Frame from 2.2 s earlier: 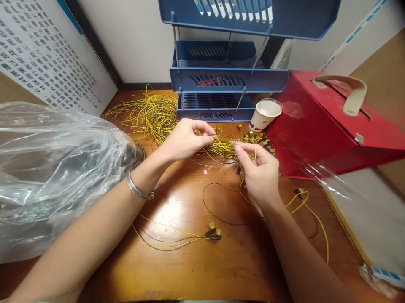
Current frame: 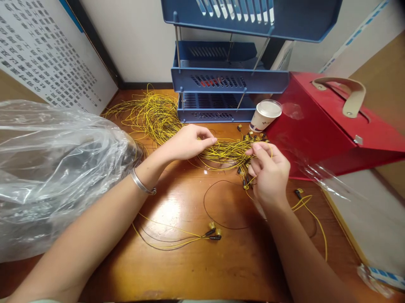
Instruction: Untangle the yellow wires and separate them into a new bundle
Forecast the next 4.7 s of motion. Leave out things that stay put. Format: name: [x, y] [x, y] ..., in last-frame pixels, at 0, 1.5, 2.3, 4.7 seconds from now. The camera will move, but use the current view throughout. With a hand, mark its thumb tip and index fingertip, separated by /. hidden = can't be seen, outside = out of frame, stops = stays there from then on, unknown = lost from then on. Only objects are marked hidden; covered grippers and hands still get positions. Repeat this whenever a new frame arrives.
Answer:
yellow and black wire with connector: [246, 187] [282, 173] [304, 202] [139, 233]
left hand: [219, 141]/[215, 146] [284, 171]/[257, 161] [221, 112]/[232, 145] [145, 89]/[136, 85]
right hand: [254, 143]/[255, 148] [305, 145]/[304, 150] [360, 133]/[283, 147] [210, 259]/[209, 264]

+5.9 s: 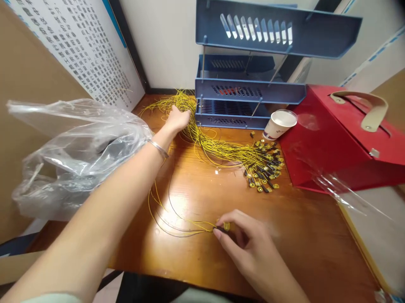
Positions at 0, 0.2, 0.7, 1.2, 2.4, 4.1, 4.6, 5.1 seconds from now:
small bundle of yellow wires: [174, 231] [177, 231] [157, 211] [156, 211] [159, 206] hidden hidden hidden
left hand: [193, 114]/[176, 102] [200, 132]/[191, 117] [213, 233]/[211, 226] [209, 228]/[208, 233] [212, 221]/[209, 229] unknown
right hand: [220, 231]/[218, 238] [223, 226]/[221, 233] [220, 233]/[213, 229] [223, 236]/[216, 234] [215, 228]/[212, 231] unknown

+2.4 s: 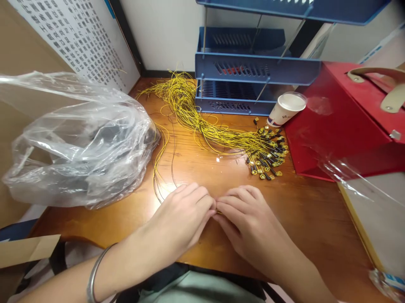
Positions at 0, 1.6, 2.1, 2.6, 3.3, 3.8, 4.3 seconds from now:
small bundle of yellow wires: [158, 192] hidden hidden hidden [187, 185] [188, 187] [186, 188]

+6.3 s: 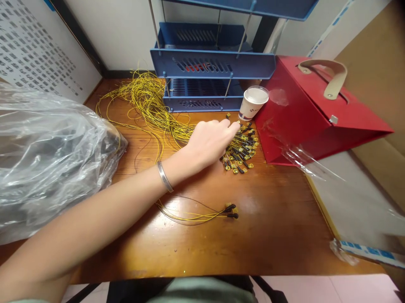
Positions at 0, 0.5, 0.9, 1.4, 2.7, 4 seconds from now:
yellow and black wire with connector: hidden hidden hidden [244, 176] [205, 161] [226, 143]
left hand: [223, 132]/[227, 132] [230, 135]/[225, 141] [234, 136]/[227, 142] [245, 184]/[231, 186] [202, 92]/[205, 113] [219, 110]/[244, 125]

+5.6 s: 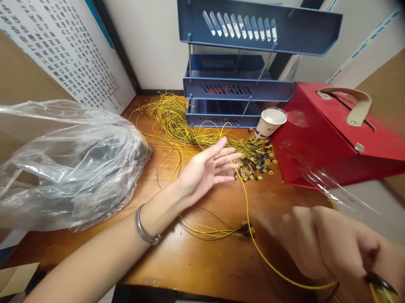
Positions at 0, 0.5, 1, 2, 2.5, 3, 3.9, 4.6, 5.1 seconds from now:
small bundle of yellow wires: [182, 222] [182, 222] [182, 222] [182, 222] [182, 222] [182, 222] [181, 221] [176, 214] [176, 214]
yellow and black wire with connector: [246, 194] [246, 200] [247, 208] [216, 167] [200, 189] [187, 206] [204, 237] hidden hidden
left hand: [227, 138]/[241, 150] [221, 144]/[253, 190] [233, 143]/[239, 158] [180, 112]/[193, 128] unknown

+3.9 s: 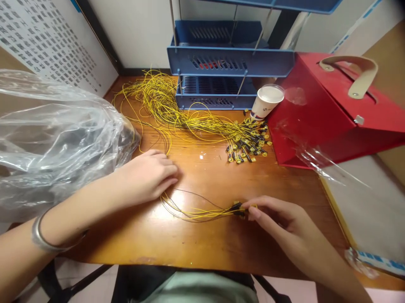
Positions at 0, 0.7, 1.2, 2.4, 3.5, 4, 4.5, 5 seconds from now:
small bundle of yellow wires: [170, 205] [164, 198] [165, 198] [162, 181] stops
yellow and black wire with connector: hidden hidden hidden [243, 167] [238, 166] [230, 161] [231, 166] [234, 166]
left hand: [180, 179]/[174, 185] [231, 214]/[225, 207] [233, 215]/[227, 208] [246, 172]/[242, 173] [245, 153]/[256, 157] [227, 140]/[237, 148] [231, 148]/[239, 155] [237, 152]/[245, 162]
right hand: [248, 211]/[242, 215] [245, 212]/[243, 210] [245, 215]/[247, 210] [242, 172]/[232, 163] [239, 165]/[236, 172] [242, 177]/[236, 185] [243, 180]/[237, 191] [246, 174]/[237, 186]

